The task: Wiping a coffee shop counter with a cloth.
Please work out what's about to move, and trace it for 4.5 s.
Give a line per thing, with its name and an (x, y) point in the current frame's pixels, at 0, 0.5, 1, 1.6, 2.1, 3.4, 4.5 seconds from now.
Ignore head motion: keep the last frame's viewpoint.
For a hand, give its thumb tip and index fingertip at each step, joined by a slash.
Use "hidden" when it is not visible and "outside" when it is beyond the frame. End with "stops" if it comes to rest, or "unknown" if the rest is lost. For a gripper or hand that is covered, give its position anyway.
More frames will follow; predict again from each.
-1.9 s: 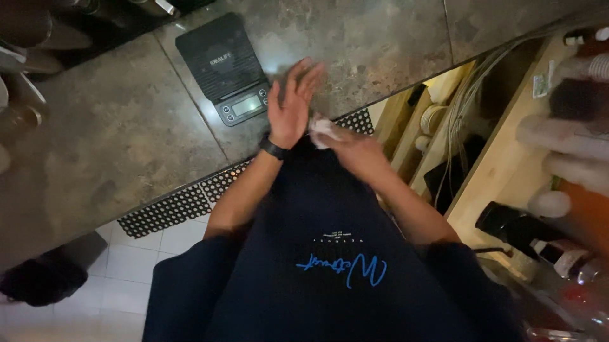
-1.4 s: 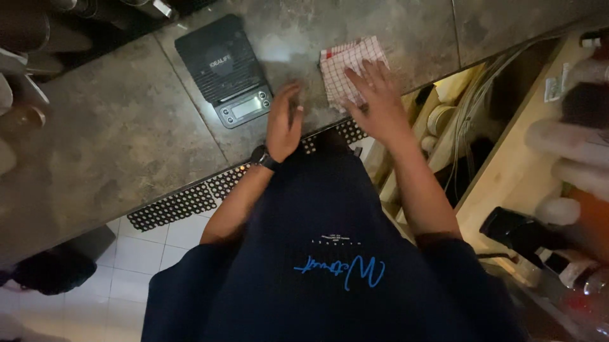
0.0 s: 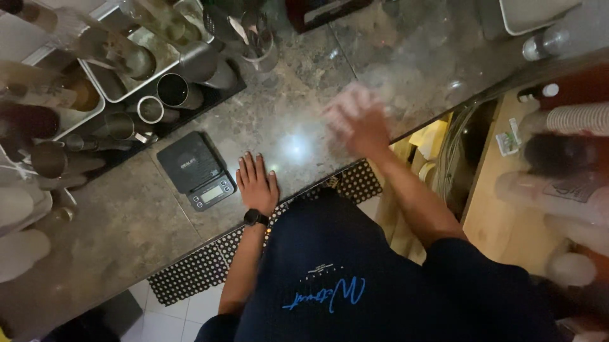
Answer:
red and white checkered cloth: (350, 110) (350, 127) (335, 83) (355, 84) (416, 81) (400, 96) (397, 116)
left hand: (274, 172)/(260, 154) (275, 153)/(255, 138) (273, 154)/(255, 139) (272, 152)/(254, 139) (273, 154)/(254, 139) (273, 155)/(251, 138) (282, 149)/(261, 134)
right hand: (341, 126)/(340, 110) (338, 147)/(333, 122) (321, 110)/(316, 84) (338, 110)/(338, 84) (388, 92)/(407, 66) (381, 96)/(400, 77) (378, 131)/(383, 106)

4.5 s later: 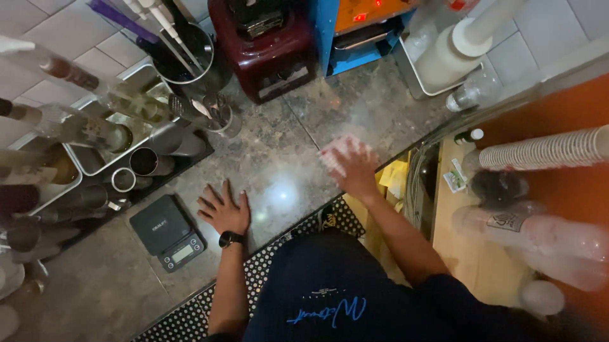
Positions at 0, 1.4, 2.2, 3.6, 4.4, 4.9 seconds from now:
red and white checkered cloth: (346, 157) (354, 146) (333, 128) (314, 139) (268, 157) (310, 164)
left hand: (245, 194)/(226, 181) (245, 188)/(229, 176) (242, 183)/(225, 170) (278, 157)/(276, 151) (277, 173)/(262, 158) (320, 178)/(309, 152)
right hand: (331, 171)/(333, 149) (341, 158)/(343, 136) (319, 141)/(322, 118) (345, 132)/(337, 135) (343, 143)/(347, 127) (345, 146)/(350, 128)

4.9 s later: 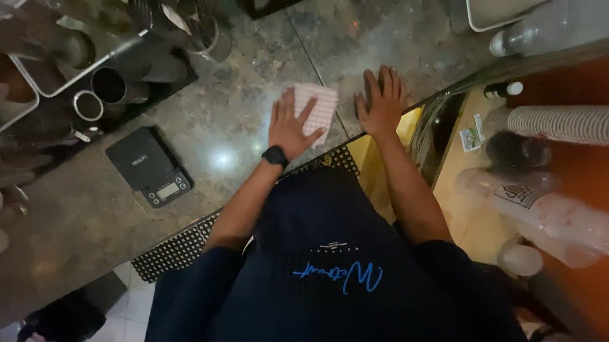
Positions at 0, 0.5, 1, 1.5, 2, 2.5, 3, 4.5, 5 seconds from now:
red and white checkered cloth: (310, 114) (275, 122) (275, 122) (246, 129) (286, 121) (239, 108) (242, 138) (215, 152) (224, 144)
left hand: (322, 129)/(311, 97) (376, 158)/(372, 128) (369, 142)/(369, 118) (254, 130)/(237, 107) (304, 124)/(287, 97) (265, 104)/(238, 84) (269, 138)/(247, 112) (243, 149)/(213, 131) (251, 138)/(225, 117)
right hand: (356, 93)/(365, 70) (342, 98)/(345, 81) (329, 99)/(345, 83) (368, 85)/(377, 63) (366, 92)/(375, 69) (363, 97)/(374, 73) stops

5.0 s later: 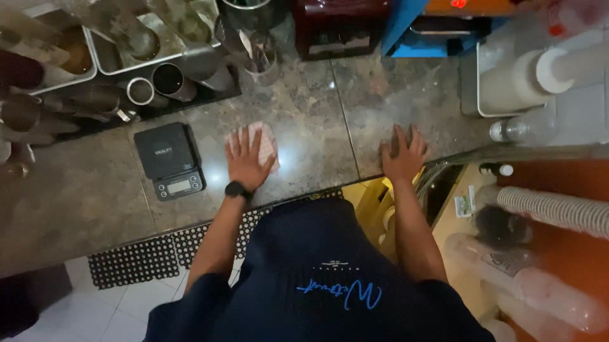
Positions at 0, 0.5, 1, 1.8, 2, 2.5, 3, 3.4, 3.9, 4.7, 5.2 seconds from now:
red and white checkered cloth: (254, 148) (241, 134) (226, 132) (232, 126) (237, 143) (237, 137) (250, 150) (279, 136) (243, 126) (278, 142) (268, 122)
left hand: (273, 153)/(257, 128) (263, 141)/(243, 116) (249, 135)/(225, 113) (255, 130)/(234, 107) (261, 148)/(242, 123) (264, 143)/(244, 117) (270, 156)/(250, 130) (296, 148)/(281, 121) (265, 132)/(242, 112) (297, 156)/(287, 129) (291, 136)/(275, 108)
right hand: (382, 143)/(395, 128) (383, 145)/(395, 127) (384, 144)/(396, 127) (384, 143)/(396, 127) (386, 144)/(397, 127) (390, 145)/(400, 125) (392, 144)/(399, 126) (391, 147)/(399, 127) (386, 144)/(398, 125) (354, 144)/(367, 122) (356, 145)/(369, 122)

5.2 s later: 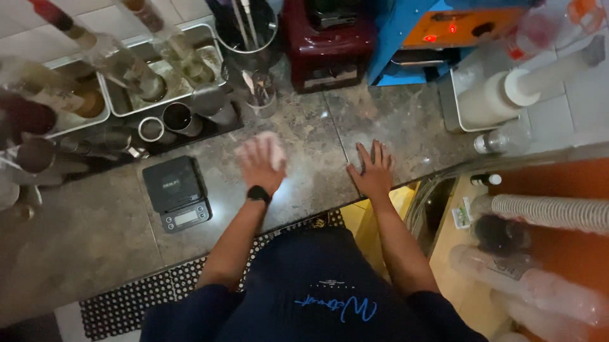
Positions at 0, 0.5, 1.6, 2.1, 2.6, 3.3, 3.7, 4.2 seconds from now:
red and white checkered cloth: (263, 155) (239, 167) (290, 167) (330, 145) (309, 141) (325, 125) (402, 122) (387, 144)
left hand: (285, 165)/(268, 141) (262, 170)/(242, 149) (310, 182)/(305, 154) (333, 157)/(329, 135) (281, 173)/(266, 154) stops
right hand: (347, 168)/(356, 145) (347, 168)/(355, 146) (347, 166)/(353, 147) (351, 163)/(358, 144) (292, 161)/(293, 138) (304, 144)/(310, 122) (374, 136)/(385, 110) (368, 164)/(371, 140)

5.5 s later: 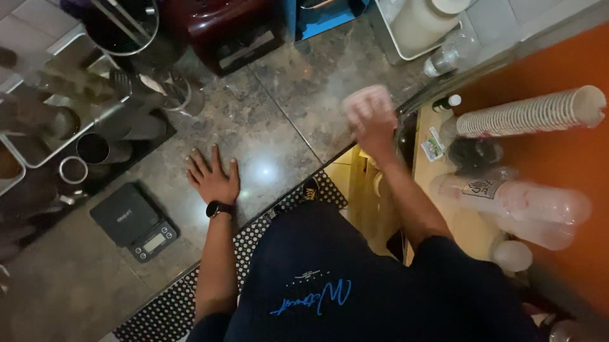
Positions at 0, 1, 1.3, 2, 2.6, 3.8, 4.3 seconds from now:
red and white checkered cloth: (369, 111) (300, 125) (330, 125) (324, 132) (280, 162) (232, 181) (274, 130)
black digital scale: (134, 221) (134, 221) (134, 221) (134, 221) (134, 221) (129, 216) (121, 235)
left hand: (236, 161)/(215, 146) (232, 159)/(213, 145) (235, 162)/(212, 146) (224, 184)/(207, 166) (214, 192)/(200, 177) (163, 197)/(100, 204) (149, 220)/(84, 230)
right hand: (349, 122)/(347, 108) (283, 143)/(281, 119) (309, 138)/(307, 118) (307, 144)/(303, 120) (268, 175)/(254, 160) (222, 203)/(211, 180) (248, 137)/(254, 114)

